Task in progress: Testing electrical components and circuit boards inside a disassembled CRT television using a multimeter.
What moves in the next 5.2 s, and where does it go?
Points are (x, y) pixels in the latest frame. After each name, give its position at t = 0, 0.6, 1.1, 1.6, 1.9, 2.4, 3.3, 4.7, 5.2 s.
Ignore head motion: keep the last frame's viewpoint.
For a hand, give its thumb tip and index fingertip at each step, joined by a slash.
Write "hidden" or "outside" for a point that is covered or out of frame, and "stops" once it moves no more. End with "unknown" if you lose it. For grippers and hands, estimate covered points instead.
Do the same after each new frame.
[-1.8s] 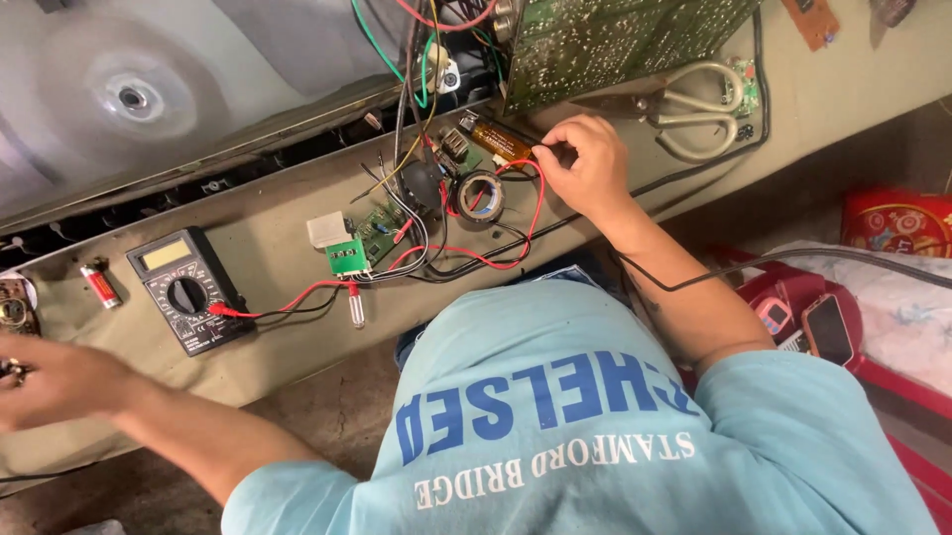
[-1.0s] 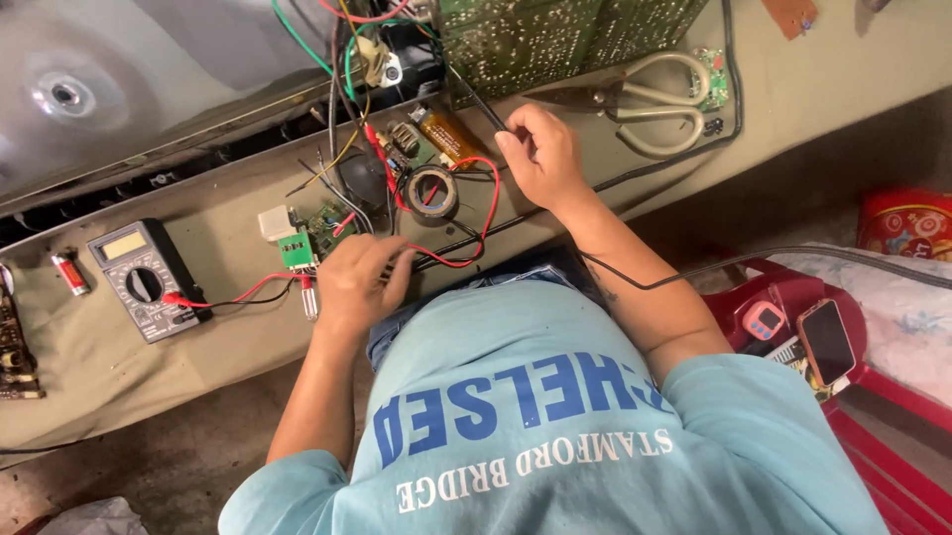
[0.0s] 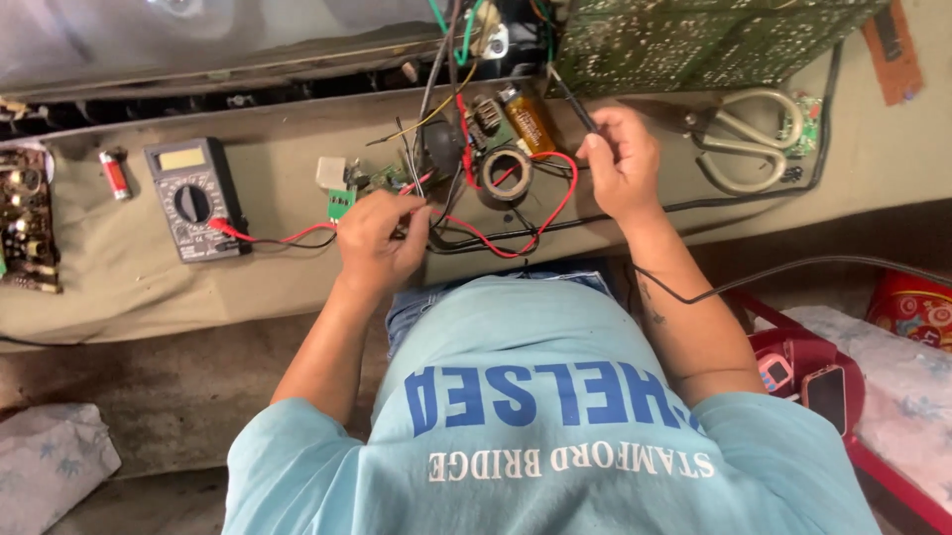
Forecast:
black multimeter probe: (586, 119) (597, 114) (588, 109) (587, 107) (583, 109) (576, 123) (614, 109) (591, 69) (585, 71)
red multimeter probe: (464, 122) (464, 122) (464, 122) (464, 122) (464, 122) (450, 126) (493, 143) (546, 57) (541, 55)
roll of black electrical tape: (504, 175) (504, 175) (502, 168) (527, 110) (542, 119) stops
left hand: (427, 206)/(426, 205) (448, 222)/(448, 228) (498, 200)/(491, 204) (522, 151)/(518, 130) (504, 173)/(495, 140) (490, 195)/(475, 175) (473, 174)/(474, 146) (537, 73)/(540, 73) (531, 71)/(533, 79)
right hand: (591, 131)/(590, 118) (597, 131)/(602, 119) (589, 130)/(592, 104) (589, 128)/(596, 98) (589, 128)/(589, 100) (580, 133)/(577, 109) (624, 131)/(625, 102) (596, 83)/(589, 75) (589, 84)/(582, 82)

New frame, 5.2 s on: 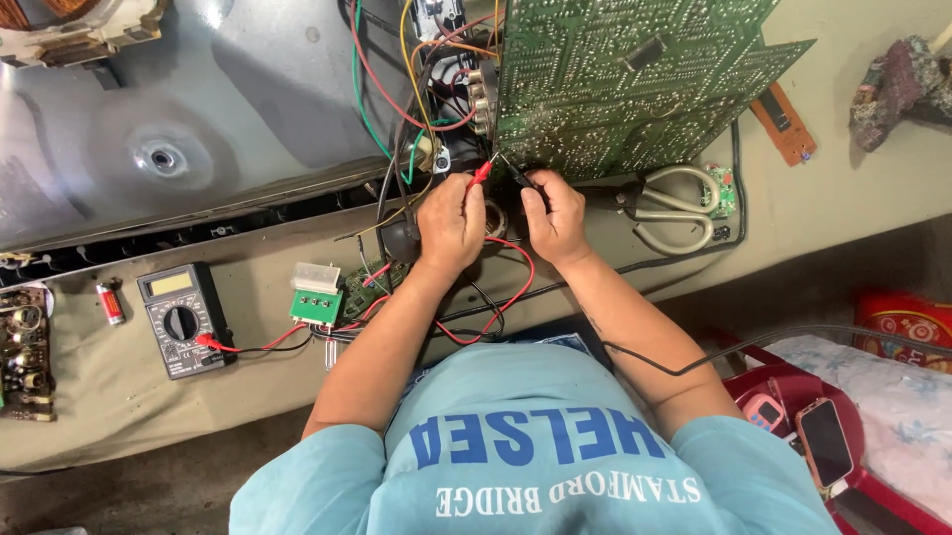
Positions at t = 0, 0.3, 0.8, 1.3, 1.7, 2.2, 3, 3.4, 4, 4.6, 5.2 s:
left hand: (475, 186)/(479, 190) (476, 189)/(482, 187) (471, 188)/(474, 165) (474, 186)/(477, 177) (475, 188)/(480, 182) stops

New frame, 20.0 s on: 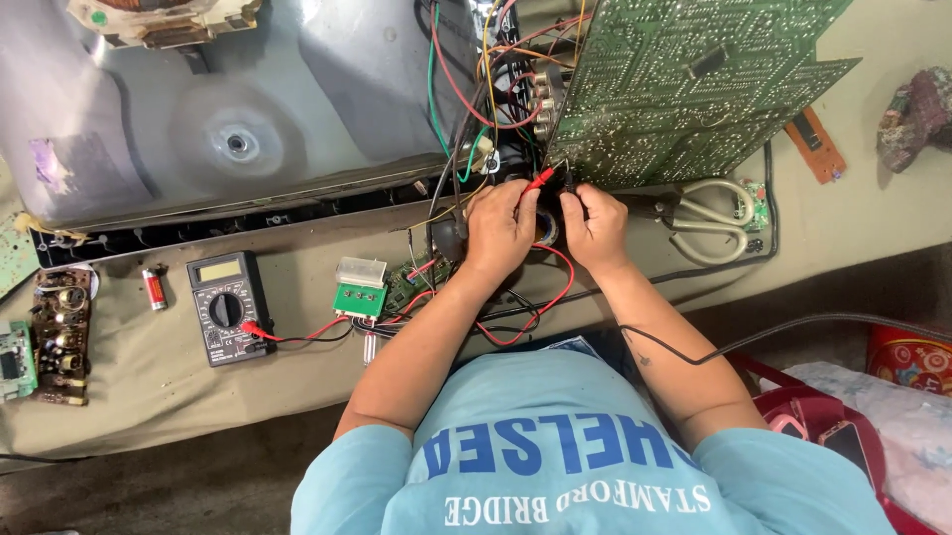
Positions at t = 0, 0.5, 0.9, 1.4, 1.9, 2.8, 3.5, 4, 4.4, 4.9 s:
right hand: (567, 192)/(572, 211) (568, 193)/(571, 212) (567, 194)/(570, 211) (567, 194)/(571, 209) (567, 193)/(574, 210) (569, 193)/(573, 214) (571, 201)/(576, 223) (571, 201)/(579, 225) stops

